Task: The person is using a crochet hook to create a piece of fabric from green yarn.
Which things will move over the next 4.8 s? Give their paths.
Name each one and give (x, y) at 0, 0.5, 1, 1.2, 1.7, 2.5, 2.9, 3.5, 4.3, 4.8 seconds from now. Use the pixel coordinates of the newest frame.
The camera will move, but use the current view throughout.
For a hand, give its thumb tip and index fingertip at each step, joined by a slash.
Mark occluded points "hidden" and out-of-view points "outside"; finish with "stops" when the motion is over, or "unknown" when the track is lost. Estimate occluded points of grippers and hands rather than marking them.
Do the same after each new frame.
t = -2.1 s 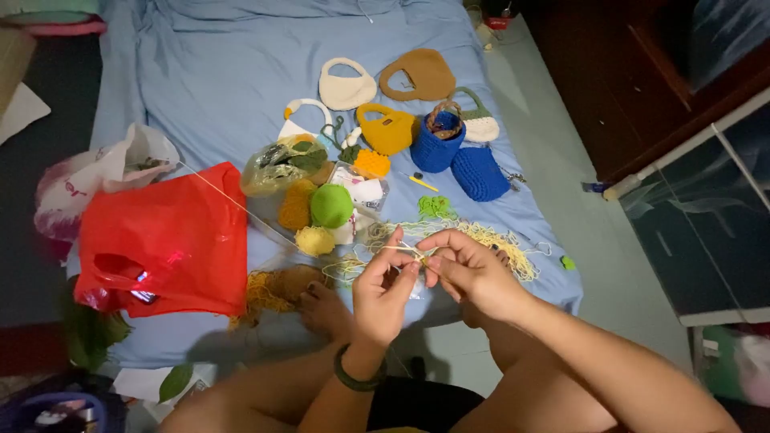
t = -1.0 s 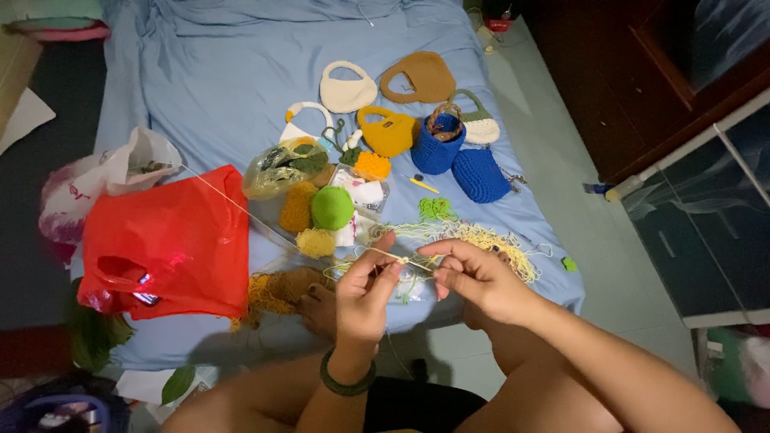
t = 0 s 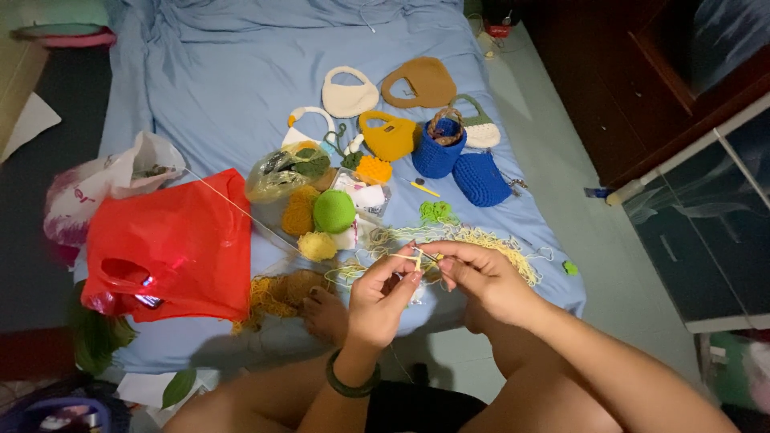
yellow-handled crochet hook: (440, 259) (434, 272) (434, 280) (435, 287) (432, 273) (435, 275) (434, 281) stops
small pale yellow-green crochet piece with working yarn: (417, 263) (413, 270) (410, 273) (416, 269) (403, 267) (399, 270) (407, 273) (404, 275) (402, 272) (400, 277)
left hand: (416, 277)/(414, 251) (415, 284)/(413, 261) (406, 277)/(404, 282) (408, 273)/(412, 271) (401, 277)/(402, 278) (393, 278)/(398, 277) (403, 279)/(407, 282) (405, 279)/(407, 249) (403, 282)/(402, 287) (397, 284)/(394, 291)
right hand: (443, 261)/(421, 246) (440, 274)/(415, 257) (435, 279)/(410, 268) (430, 275)/(419, 270) (436, 278)/(424, 251) (438, 279)/(419, 260) (439, 280)/(412, 260) (437, 282)/(409, 272) (435, 281)/(419, 261) (436, 285)/(415, 269)

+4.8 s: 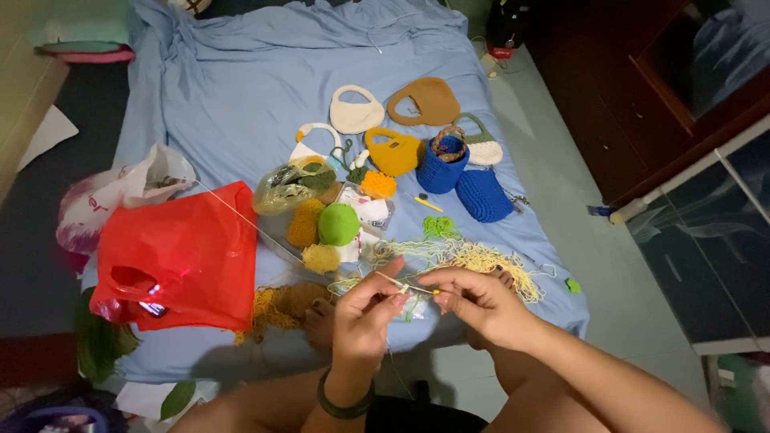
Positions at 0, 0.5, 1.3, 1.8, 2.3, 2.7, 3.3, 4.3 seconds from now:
yellow-handled crochet hook: (436, 292) (435, 295) (434, 294) (440, 289) (458, 261) (472, 249) (450, 286) (440, 299)
small pale yellow-green crochet piece with working yarn: (404, 289) (404, 288) (400, 286) (418, 286) (435, 274) (444, 264) (422, 281) (416, 281)
left hand: (401, 295)/(399, 301) (398, 296)/(399, 297) (397, 293)/(399, 289) (422, 297)/(415, 305) (432, 305)/(439, 289) (433, 306)/(430, 309) (428, 304)/(429, 275) (412, 290)/(413, 286)
right hand: (440, 297)/(419, 281) (439, 298)/(415, 284) (439, 298)/(411, 284) (446, 290)/(420, 277) (465, 263)/(441, 246) (480, 253)/(460, 233) (455, 285)/(430, 270) (434, 287)/(420, 279)

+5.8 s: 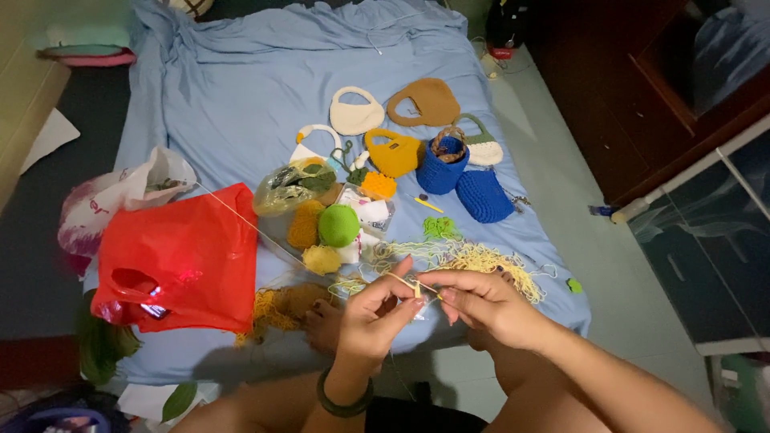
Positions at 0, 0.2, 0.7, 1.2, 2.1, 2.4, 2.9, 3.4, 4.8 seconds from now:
left hand: (419, 302)/(413, 307) (415, 298)/(409, 302) (413, 290)/(417, 288) (400, 292)/(401, 289) (408, 295)/(409, 296) (415, 295)/(418, 290) (398, 296)/(400, 298) (405, 294)/(407, 291) (404, 293)/(402, 299)

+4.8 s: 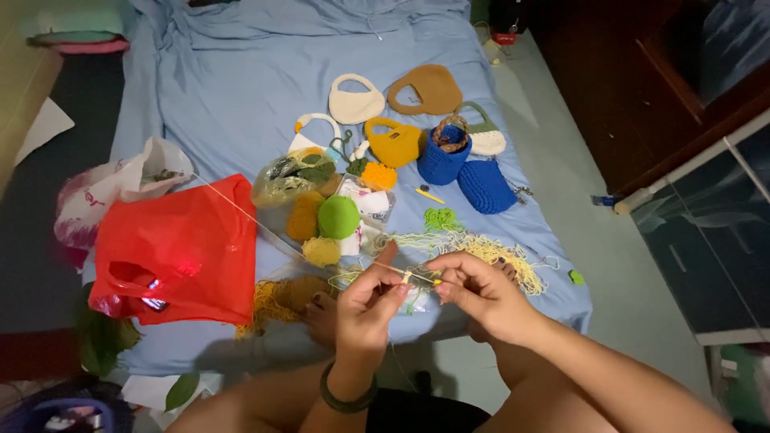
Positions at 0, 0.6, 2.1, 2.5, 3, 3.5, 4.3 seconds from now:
left hand: (405, 288)/(402, 294) (398, 284)/(398, 283) (404, 286)/(400, 297) (399, 286)/(400, 290) (420, 290)/(414, 294) (415, 282)/(418, 283) (399, 286)/(399, 293)

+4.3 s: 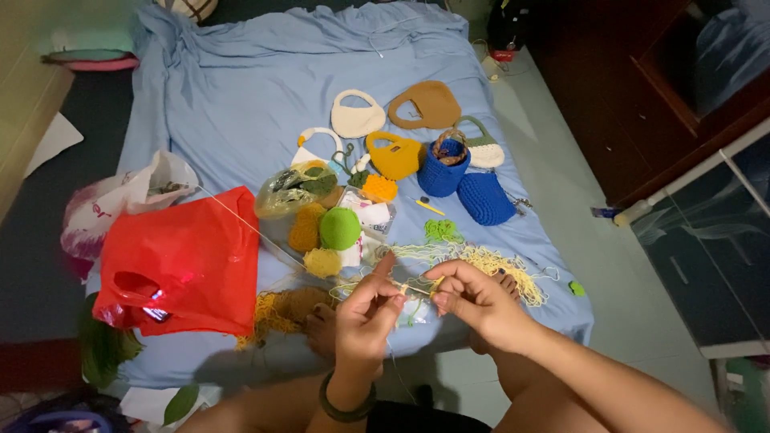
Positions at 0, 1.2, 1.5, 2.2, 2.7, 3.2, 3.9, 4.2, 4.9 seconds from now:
yellow-handled crochet hook: (433, 293) (440, 304) (432, 295) (435, 297) (445, 277) (494, 242) (483, 239) (457, 260) (427, 293)
small pale yellow-green crochet piece with working yarn: (403, 290) (418, 285) (410, 288) (403, 286) (425, 279) (453, 251) (463, 231) (445, 255) (406, 285)
left hand: (399, 295)/(399, 303) (414, 291)/(416, 291) (407, 295)/(407, 301) (400, 292)/(400, 297) (422, 296)/(430, 275) (415, 296)/(417, 298) (381, 274)/(377, 263) (400, 294)/(387, 270) (406, 293)/(408, 291)
right hand: (440, 296)/(426, 279) (437, 291)/(423, 288) (439, 295)/(425, 279) (440, 295)/(421, 281) (450, 271)/(428, 262) (502, 240)/(489, 217) (492, 236)/(477, 212) (468, 257)/(450, 237) (432, 290)/(408, 280)

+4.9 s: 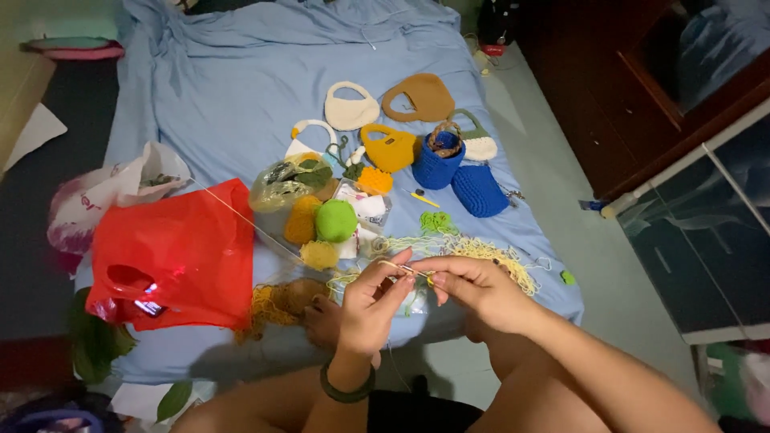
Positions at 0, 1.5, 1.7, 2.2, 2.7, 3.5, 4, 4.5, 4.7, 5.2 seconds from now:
left hand: (410, 280)/(412, 279) (395, 279)/(396, 280) (394, 279)/(396, 284) (400, 281)/(399, 293) (407, 290)/(410, 299) (399, 285)/(401, 293) (397, 289)/(397, 295) (395, 284)/(399, 290) (408, 289)/(405, 298) (412, 292)/(417, 292)
right hand: (436, 277)/(412, 267) (434, 281)/(419, 273) (435, 282)/(418, 274) (441, 283)/(419, 277) (439, 286)/(415, 280) (442, 284)/(427, 272) (441, 289)/(422, 275) (441, 290)/(418, 279) (445, 288)/(418, 271) (448, 286)/(425, 277)

